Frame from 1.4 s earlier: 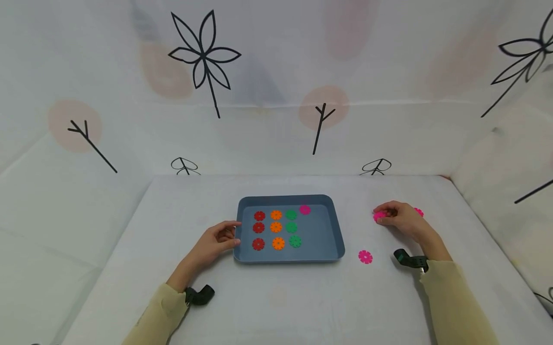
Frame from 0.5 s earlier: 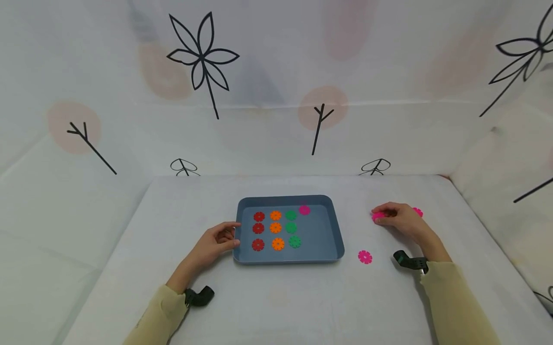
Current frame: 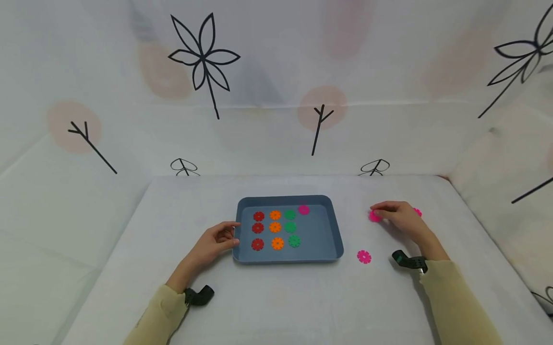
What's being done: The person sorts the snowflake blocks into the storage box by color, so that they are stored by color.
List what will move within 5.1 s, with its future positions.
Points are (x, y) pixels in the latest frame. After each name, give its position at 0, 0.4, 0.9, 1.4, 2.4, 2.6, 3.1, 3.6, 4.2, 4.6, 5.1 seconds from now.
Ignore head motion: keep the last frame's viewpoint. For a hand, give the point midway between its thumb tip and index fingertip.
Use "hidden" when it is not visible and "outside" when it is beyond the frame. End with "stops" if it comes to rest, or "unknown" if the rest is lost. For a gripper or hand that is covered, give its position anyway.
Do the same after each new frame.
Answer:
pink snowflake block: (375, 217) (361, 210) (337, 207) (312, 217) (307, 222) stops
right hand: (382, 211) (370, 207) (347, 205) (321, 213) (315, 219) (315, 217) (315, 217) (316, 217) (315, 217) (325, 209) (348, 215)

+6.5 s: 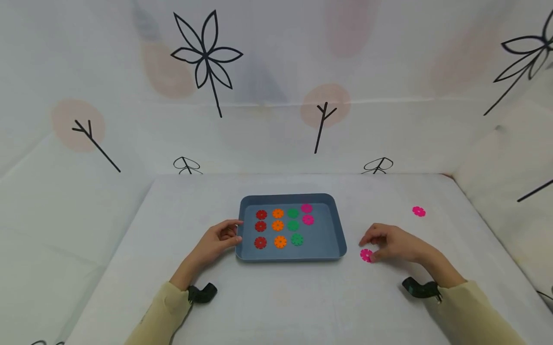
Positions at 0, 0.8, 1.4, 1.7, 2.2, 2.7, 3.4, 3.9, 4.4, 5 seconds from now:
pink snowflake block: (367, 255) (368, 251) (368, 245) (365, 238) (364, 230) (356, 221) (337, 211) (324, 217) (321, 225) (317, 231)
right hand: (374, 253) (374, 251) (377, 244) (373, 236) (375, 227) (367, 219) (345, 210) (333, 215) (328, 223) (323, 227)

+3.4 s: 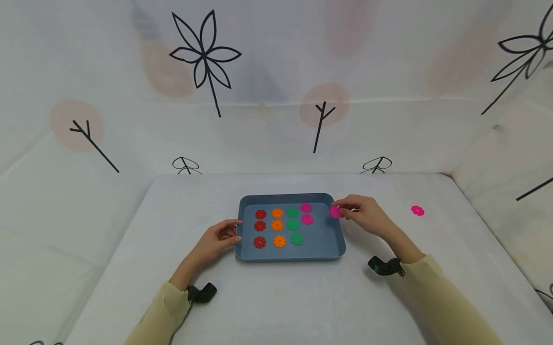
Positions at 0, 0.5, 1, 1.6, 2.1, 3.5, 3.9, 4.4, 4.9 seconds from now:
pink snowflake block: (336, 211) (323, 216) (320, 224) (316, 231) (313, 230) stops
right hand: (344, 209) (332, 214) (327, 222) (322, 227) (322, 225) (323, 217) (354, 201) (398, 200) (430, 205)

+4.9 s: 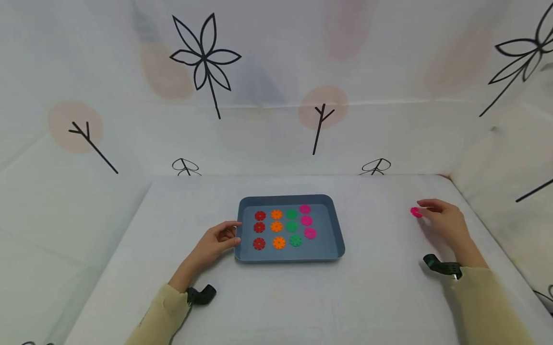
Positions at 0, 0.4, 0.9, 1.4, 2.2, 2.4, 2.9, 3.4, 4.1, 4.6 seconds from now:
pink snowflake block: (416, 212) (416, 211) (414, 212) (415, 212) (415, 211) (415, 212) (413, 213) (403, 208) (372, 208) (346, 214)
right hand: (429, 206) (431, 213) (426, 213) (428, 213) (428, 213) (427, 212) (426, 209) (417, 204) (384, 204) (358, 211)

